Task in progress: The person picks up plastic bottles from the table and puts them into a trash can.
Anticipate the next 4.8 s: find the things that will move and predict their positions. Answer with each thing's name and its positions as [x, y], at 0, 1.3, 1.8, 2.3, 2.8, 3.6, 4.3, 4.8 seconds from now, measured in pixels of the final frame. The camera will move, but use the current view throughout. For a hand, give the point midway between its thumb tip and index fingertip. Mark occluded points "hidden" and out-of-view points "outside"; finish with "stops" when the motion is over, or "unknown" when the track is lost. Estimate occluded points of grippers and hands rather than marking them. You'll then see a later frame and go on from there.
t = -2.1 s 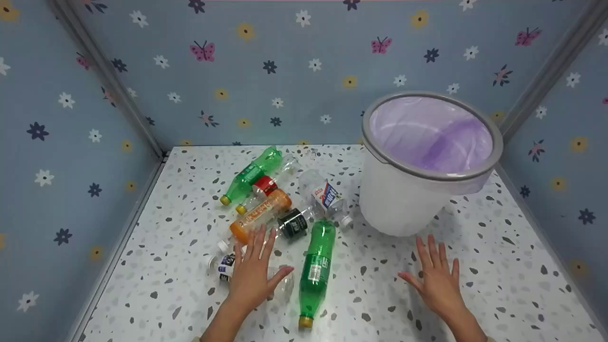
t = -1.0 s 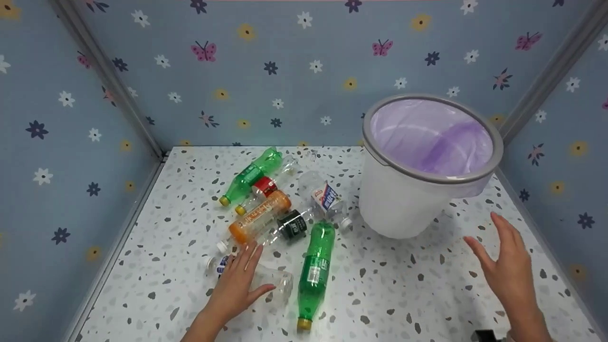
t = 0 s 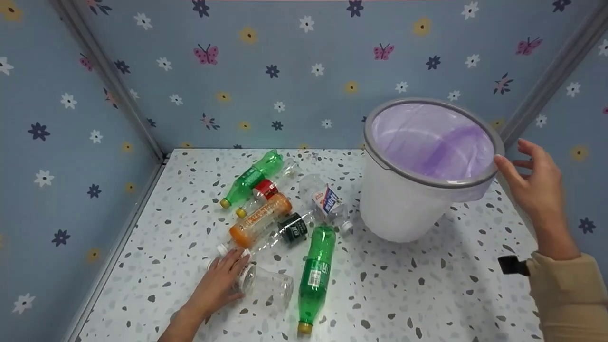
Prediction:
clear bottle with white label and white cap: [251, 280] [251, 282] [253, 282] [254, 268] [266, 247] [300, 210] [341, 171] [374, 152]
left hand: [241, 271] [240, 277] [240, 276] [244, 265] [254, 247] [287, 213] [326, 171] [359, 150]
right hand: [501, 145] [485, 126] stops

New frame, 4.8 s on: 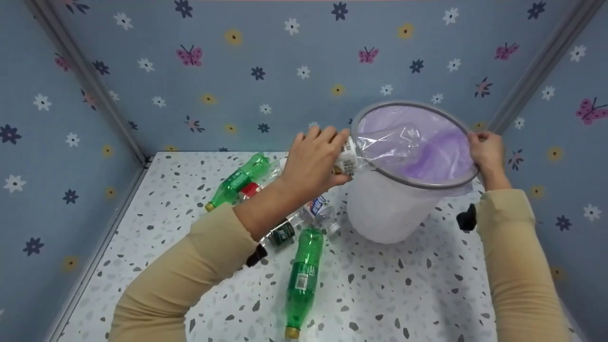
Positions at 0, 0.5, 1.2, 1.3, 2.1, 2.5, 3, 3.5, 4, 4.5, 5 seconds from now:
clear bottle with white label and white cap: [358, 153] [376, 139] [399, 135] [403, 136] [406, 153] [407, 161] [408, 171] stops
left hand: [344, 152] [365, 136] [389, 132] [392, 133] [402, 142] [403, 150] [388, 136] [350, 156] [323, 197] [309, 232] [297, 258]

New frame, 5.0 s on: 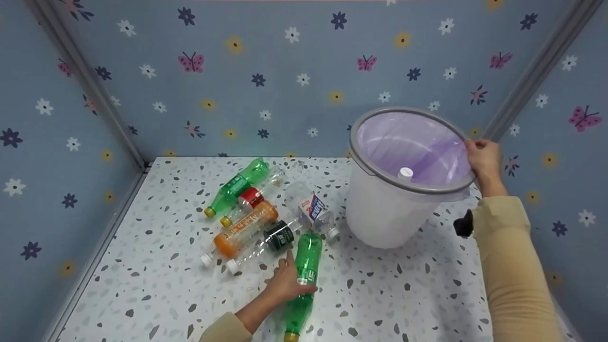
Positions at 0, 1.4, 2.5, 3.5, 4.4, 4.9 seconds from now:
green bottle with yellow cap: [304, 284] [299, 280] [305, 238] [325, 201] [344, 175] [368, 156]
left hand: [296, 263] [293, 283] [299, 239] [316, 204] [330, 180] [357, 159]

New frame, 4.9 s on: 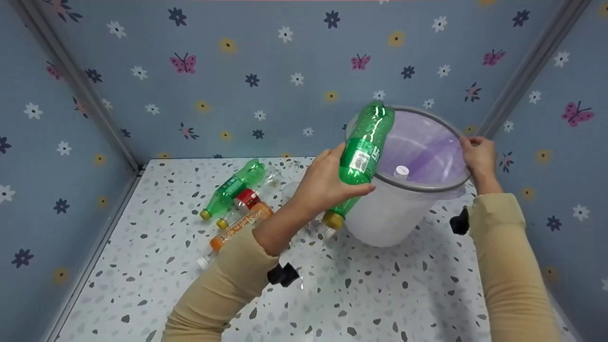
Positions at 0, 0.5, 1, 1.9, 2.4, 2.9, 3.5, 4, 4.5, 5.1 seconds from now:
green bottle with yellow cap: [361, 161] [378, 140] [381, 130] [380, 138] [397, 176] stops
left hand: [353, 159] [377, 147] [385, 135] [388, 136] [387, 133] [377, 127] [338, 140] [312, 160] [292, 188] [276, 215]

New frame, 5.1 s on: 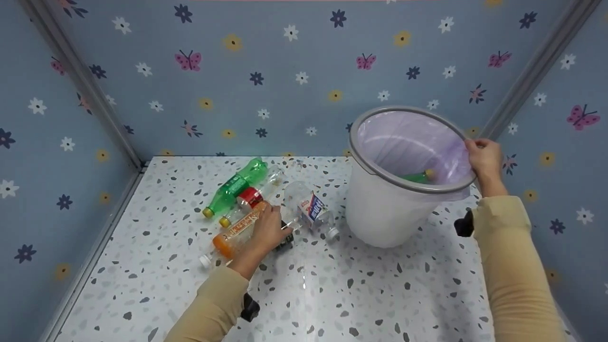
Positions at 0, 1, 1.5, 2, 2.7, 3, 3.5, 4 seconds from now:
clear bottle with dark green label: [276, 238] [273, 239] [272, 240] [272, 242] [276, 232] [279, 223] [290, 205] [308, 177]
left hand: [280, 215] [269, 233] [265, 231] [266, 235] [270, 225] [274, 217] [284, 197] [302, 171]

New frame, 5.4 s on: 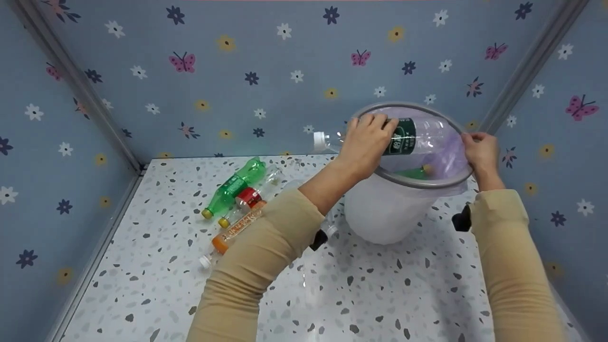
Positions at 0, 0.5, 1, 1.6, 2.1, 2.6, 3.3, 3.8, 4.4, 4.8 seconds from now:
clear bottle with dark green label: [386, 138] [399, 139] [408, 146] [393, 165] stops
left hand: [383, 130] [399, 132] [411, 142] [411, 146] [403, 138] [378, 137] [325, 148] [291, 166] [257, 192] [243, 206]

